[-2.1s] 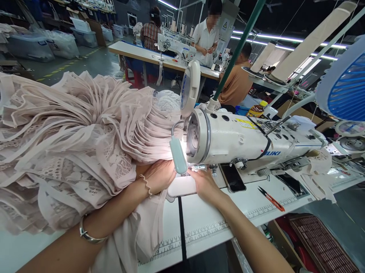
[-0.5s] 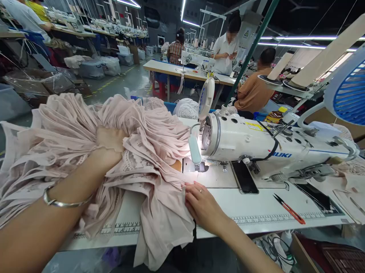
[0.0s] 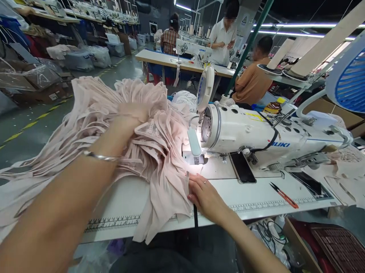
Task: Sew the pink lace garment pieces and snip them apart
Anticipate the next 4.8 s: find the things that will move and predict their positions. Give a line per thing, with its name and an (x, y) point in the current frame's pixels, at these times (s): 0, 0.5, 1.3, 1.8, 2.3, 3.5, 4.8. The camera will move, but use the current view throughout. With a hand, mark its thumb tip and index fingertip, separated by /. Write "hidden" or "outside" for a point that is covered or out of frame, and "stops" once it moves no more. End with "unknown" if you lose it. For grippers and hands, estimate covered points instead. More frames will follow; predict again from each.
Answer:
bundle of pink lace garment pieces: (117, 136) (122, 129) stops
pink lace garment piece: (168, 190) (169, 187) (176, 174) (174, 170) (175, 169) (177, 169) (178, 166)
left hand: (150, 106)/(144, 114) (180, 208)/(176, 197) (184, 176)/(184, 183) (178, 177)/(192, 177) (188, 167)/(193, 166) (190, 173)/(196, 167) (192, 176)/(200, 169)
right hand: (190, 193)/(184, 184) (192, 198)/(192, 187) (220, 160)/(218, 158) (223, 160)/(220, 159) (208, 171)/(208, 168) (216, 168)/(210, 165) (203, 173)/(199, 164)

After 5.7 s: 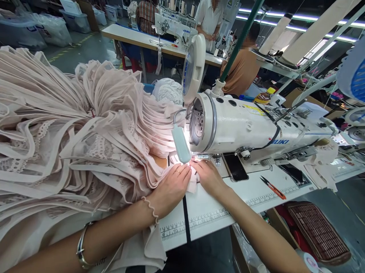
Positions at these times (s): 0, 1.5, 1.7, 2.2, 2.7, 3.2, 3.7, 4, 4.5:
pink lace garment piece: (165, 173) (165, 164) (165, 163) stops
left hand: (184, 178)/(192, 171) (178, 171)/(183, 172) (177, 169)/(186, 168) (177, 165)/(185, 166) (179, 169)/(188, 168) (181, 172)/(181, 177) (183, 172)/(185, 173) (173, 174)/(185, 168) (172, 172)/(187, 167)
right hand: (198, 168)/(188, 162) (200, 166)/(187, 163) (200, 168)/(187, 164) (203, 170)/(188, 161) (194, 170)/(190, 169) (194, 167)/(191, 173) (199, 175)/(188, 172) stops

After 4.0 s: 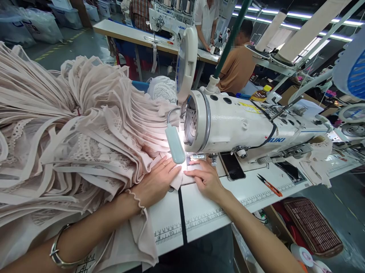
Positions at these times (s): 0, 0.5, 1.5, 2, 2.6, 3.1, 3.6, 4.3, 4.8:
pink lace garment piece: (161, 163) (159, 162) (161, 159) (161, 156) (161, 148) (158, 149) hidden hidden hidden
left hand: (168, 175)/(182, 168) (167, 172)/(183, 167) (173, 170)/(175, 176) (163, 168)/(167, 171) (171, 154)/(169, 162) (166, 165)/(169, 171) (176, 176)/(173, 185) (173, 174)/(173, 181) (170, 174)/(177, 172)
right hand: (197, 172)/(185, 174) (197, 173)/(184, 172) (196, 170)/(183, 162) (197, 165)/(187, 162) (200, 167)/(187, 161) (199, 168)/(185, 160) (198, 169)/(185, 161) (198, 169)/(184, 162) (189, 165)/(185, 164)

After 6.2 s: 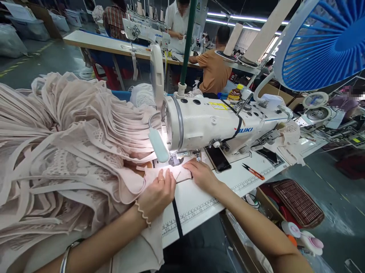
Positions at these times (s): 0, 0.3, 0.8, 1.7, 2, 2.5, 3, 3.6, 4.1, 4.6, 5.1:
pink lace garment piece: (153, 178) (151, 174) (150, 177) (149, 179) (151, 179) (148, 177) (149, 179) (150, 178) (149, 176) (149, 173) (147, 166)
left hand: (169, 184)/(176, 175) (168, 181)/(173, 172) (167, 182)/(174, 174) (168, 184)/(178, 173) (168, 183)/(177, 171) (170, 181)/(178, 171) (171, 177)/(176, 175) (171, 176)/(178, 170) (171, 174)/(178, 168) (170, 173)/(177, 166) (162, 170)/(168, 171)
right hand: (192, 168)/(181, 168) (193, 172)/(184, 174) (183, 170)/(182, 171) (181, 166)/(180, 168) (180, 166)/(179, 169) (180, 175)/(174, 168) (181, 167)/(173, 164) (183, 166)/(173, 162) (183, 166)/(174, 164) (183, 165)/(174, 165) (186, 166)/(172, 165)

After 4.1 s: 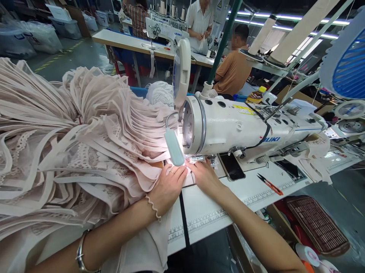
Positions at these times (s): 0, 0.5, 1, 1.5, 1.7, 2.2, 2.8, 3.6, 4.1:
pink lace garment piece: (160, 176) (160, 173) (159, 165) (158, 167) (158, 166) (158, 168) (158, 168) (158, 166) (158, 160)
left hand: (182, 177)/(189, 171) (181, 175)/(188, 169) (173, 172)/(179, 173) (178, 169)/(182, 166) (180, 168)/(177, 167) (181, 174)/(177, 180) (179, 175)/(182, 176) (169, 176)/(183, 171) (173, 172)/(185, 163)
right hand: (194, 169)/(185, 165) (194, 168)/(185, 167) (197, 170)/(183, 167) (199, 170)/(185, 165) (196, 169)/(186, 166) (187, 171)/(188, 178) (196, 176)/(185, 175) (196, 174)/(185, 176) (196, 173)/(184, 170)

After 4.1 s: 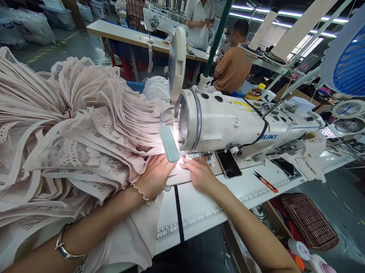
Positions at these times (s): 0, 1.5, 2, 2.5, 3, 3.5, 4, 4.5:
pink lace garment piece: (154, 157) (159, 157) (157, 150) (157, 149) (156, 149) (156, 149) (156, 149) hidden
left hand: (169, 169)/(181, 160) (163, 167)/(171, 161) (166, 161)/(168, 159) (167, 164)/(168, 161) (169, 162)/(168, 161) stops
right hand: (192, 170)/(180, 167) (193, 163)/(185, 164) (196, 167)/(185, 167) (196, 167)/(181, 160) (195, 167)/(182, 158) (196, 168)/(181, 160) (194, 167)/(182, 160) (196, 159)/(197, 155)

